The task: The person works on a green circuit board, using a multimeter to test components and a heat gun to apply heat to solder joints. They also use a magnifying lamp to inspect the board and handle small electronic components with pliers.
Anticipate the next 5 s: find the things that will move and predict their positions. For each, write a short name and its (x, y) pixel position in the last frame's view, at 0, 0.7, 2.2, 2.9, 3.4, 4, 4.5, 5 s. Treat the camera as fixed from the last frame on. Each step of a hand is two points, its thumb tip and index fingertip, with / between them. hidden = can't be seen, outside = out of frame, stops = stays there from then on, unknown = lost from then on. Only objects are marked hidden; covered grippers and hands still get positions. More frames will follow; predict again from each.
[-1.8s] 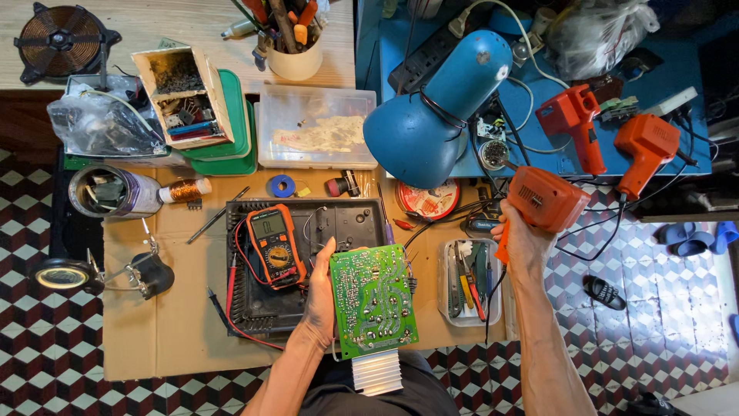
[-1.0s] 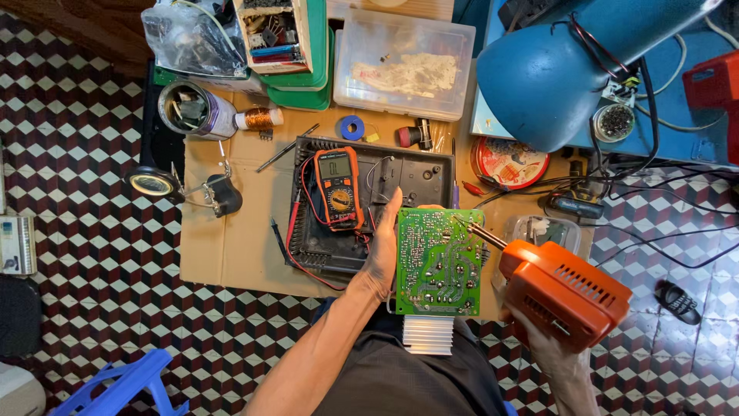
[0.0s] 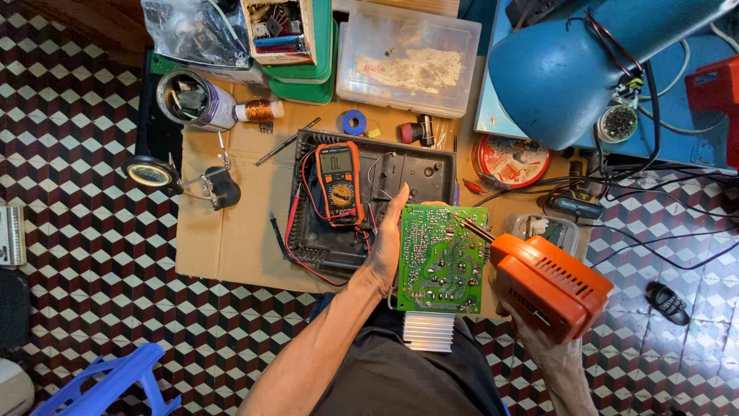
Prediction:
left hand: (401, 186)/(452, 210) (402, 185)/(450, 209) (405, 188)/(449, 214) (404, 193)/(432, 216) (418, 198)/(441, 221) (417, 196)/(438, 218) stops
right hand: (499, 296)/(517, 270) (505, 298)/(513, 283) (508, 296)/(514, 286) (504, 293)/(506, 282) (502, 294)/(505, 275) (504, 296)/(509, 284) stops

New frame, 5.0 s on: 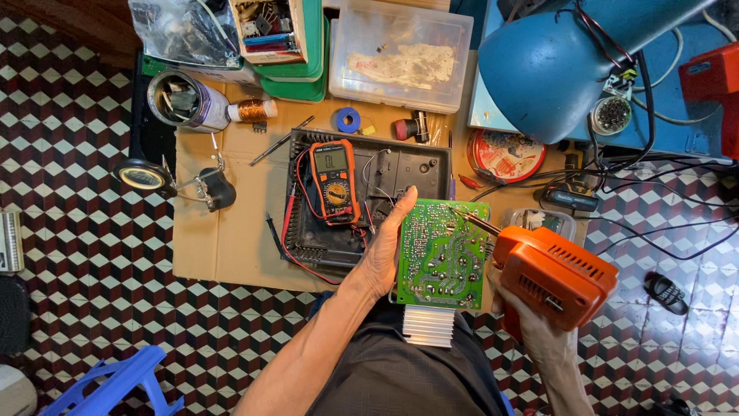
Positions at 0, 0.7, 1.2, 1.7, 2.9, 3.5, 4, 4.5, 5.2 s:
left hand: (410, 193)/(433, 211) (410, 193)/(432, 211) (412, 194)/(434, 211) (412, 194)/(434, 211) (413, 192)/(442, 207) (413, 193)/(446, 208) (415, 191)/(444, 208) (410, 184)/(462, 200) (441, 199)/(460, 197)

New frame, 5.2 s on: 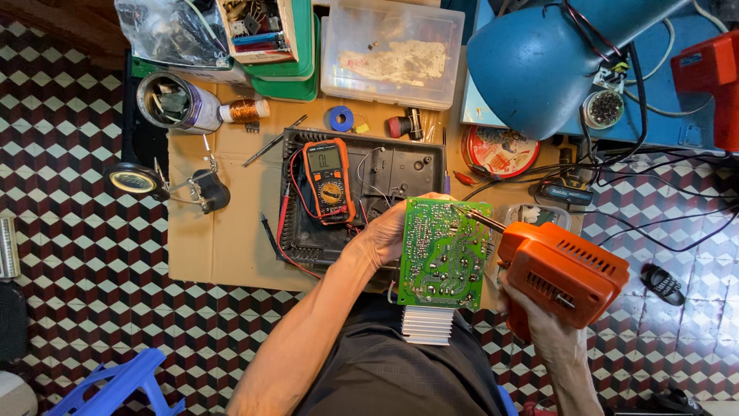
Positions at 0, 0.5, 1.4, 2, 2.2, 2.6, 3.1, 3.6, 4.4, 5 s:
green circuit board with heat sink: (445, 255) (444, 255) (439, 250) (445, 253) (445, 253) (441, 234) (486, 242) (455, 217) (447, 228) (445, 230)
orange soldering gun: (562, 273) (570, 279) (558, 264) (543, 235) (551, 246) stops
tiny electronic component: hidden hidden hidden hidden hidden hidden (437, 177) (442, 171) (472, 161) (485, 157)
left hand: (433, 201)/(452, 199) (432, 201)/(453, 200) (424, 205)/(452, 215) (426, 208)/(458, 218) (425, 209)/(458, 217) (422, 194)/(447, 201) (422, 176)/(433, 180) (429, 172)/(442, 178) (455, 162)/(467, 167) (469, 163)/(483, 160)
right hand: (510, 287)/(510, 277) (511, 286)/(513, 272) (552, 282)/(590, 279) (535, 262)/(560, 248) (443, 287)/(494, 247) (409, 278)/(487, 225) (450, 273)/(525, 236) (424, 240)/(470, 202) (425, 253)/(463, 210) (424, 253)/(458, 211)

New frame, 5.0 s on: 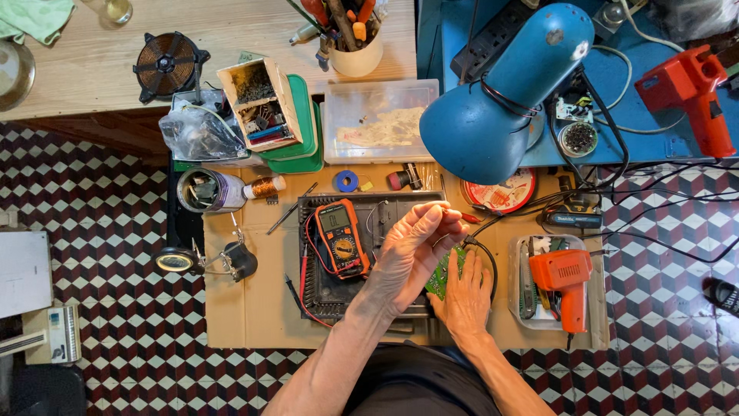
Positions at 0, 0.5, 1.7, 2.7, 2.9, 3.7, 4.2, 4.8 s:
green circuit board with heat sink: (446, 273) (443, 275) (422, 273) stops
red multimeter probe: (304, 272) (304, 272) (285, 281) (255, 317) (270, 321) (405, 274) (406, 258) (392, 261)
black multimeter probe: (293, 292) (293, 292) (293, 292) (267, 316) (295, 314) (394, 269) (391, 260) (382, 263)
tiny electronic component: (445, 206) (448, 211) hidden hidden hidden (384, 227) (378, 224) (371, 228)
left hand: (430, 213)/(444, 208) (434, 216)/(446, 209) (225, 316)/(234, 311) (180, 299)/(194, 292) (214, 275)/(228, 266) (371, 237)/(375, 225) (366, 236)/(368, 223) (362, 241)/(361, 224)
right hand: (431, 298)/(456, 253) (432, 286)/(462, 247) (290, 297)/(306, 283) (262, 324)/(271, 317) (282, 326)/(289, 312) (394, 274)/(389, 250) (393, 263)/(388, 243) (382, 265)/(379, 245)

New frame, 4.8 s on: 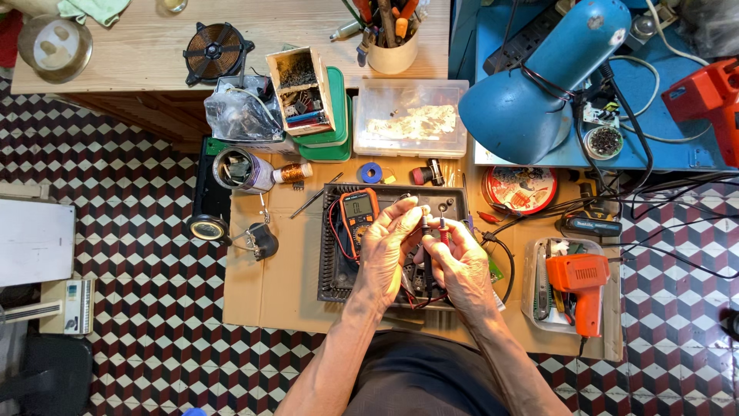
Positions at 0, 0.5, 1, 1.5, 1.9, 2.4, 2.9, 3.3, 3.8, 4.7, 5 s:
red multimeter probe: (443, 233) (440, 244) (426, 235) (422, 239) (419, 244) (417, 253) (410, 278) stops
black multimeter probe: (426, 243) (418, 249) (394, 266) (388, 272) (384, 277) (390, 278) (382, 303) stops
tiny electronic component: (421, 207) (417, 215) (409, 228) (407, 232) (405, 236) (404, 245) (396, 273) stops
left hand: (414, 217)/(412, 203) (417, 223)/(408, 203) (404, 235)/(399, 215) (403, 239)/(393, 223) (402, 244)/(390, 227) (402, 254)/(391, 238) (395, 279)/(388, 264) stops
right hand: (430, 240)/(427, 224) (425, 246)/(427, 232) (431, 240)/(421, 225) (422, 246)/(413, 228) (420, 248)/(409, 234) (420, 258)/(408, 246) (415, 283)/(403, 274) stops

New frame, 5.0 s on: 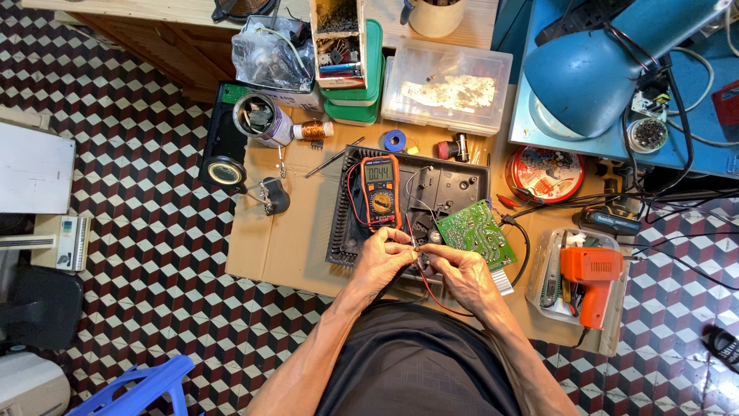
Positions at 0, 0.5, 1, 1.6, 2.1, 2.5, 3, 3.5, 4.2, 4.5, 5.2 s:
red multimeter probe: (431, 254) (431, 255) (431, 255) (431, 255) (431, 256) (431, 256) (431, 255) (431, 256) (433, 257) (439, 257) (465, 276)
black multimeter probe: (396, 275) (396, 276) (396, 277) (396, 277) (395, 278) (395, 278) (395, 278) (395, 278) (396, 278) (402, 275) (421, 247)
left hand: (414, 253)/(407, 240) (414, 254)/(408, 240) (413, 254)/(408, 241) (413, 254)/(407, 241) (413, 255)/(408, 242) (412, 254)/(409, 243) (413, 254)/(408, 243) (414, 255)/(408, 243) (414, 255)/(411, 243) (421, 254)/(419, 240) (432, 239)/(431, 222)
right hand: (432, 257)/(422, 248) (434, 259)/(422, 249) (432, 257)/(422, 247) (434, 259)/(423, 250) (433, 259)/(422, 250) (433, 259)/(422, 250) (433, 258)/(422, 250) (433, 259)/(422, 252) (433, 258)/(423, 250) (444, 259)/(432, 250) (475, 273)/(465, 263)

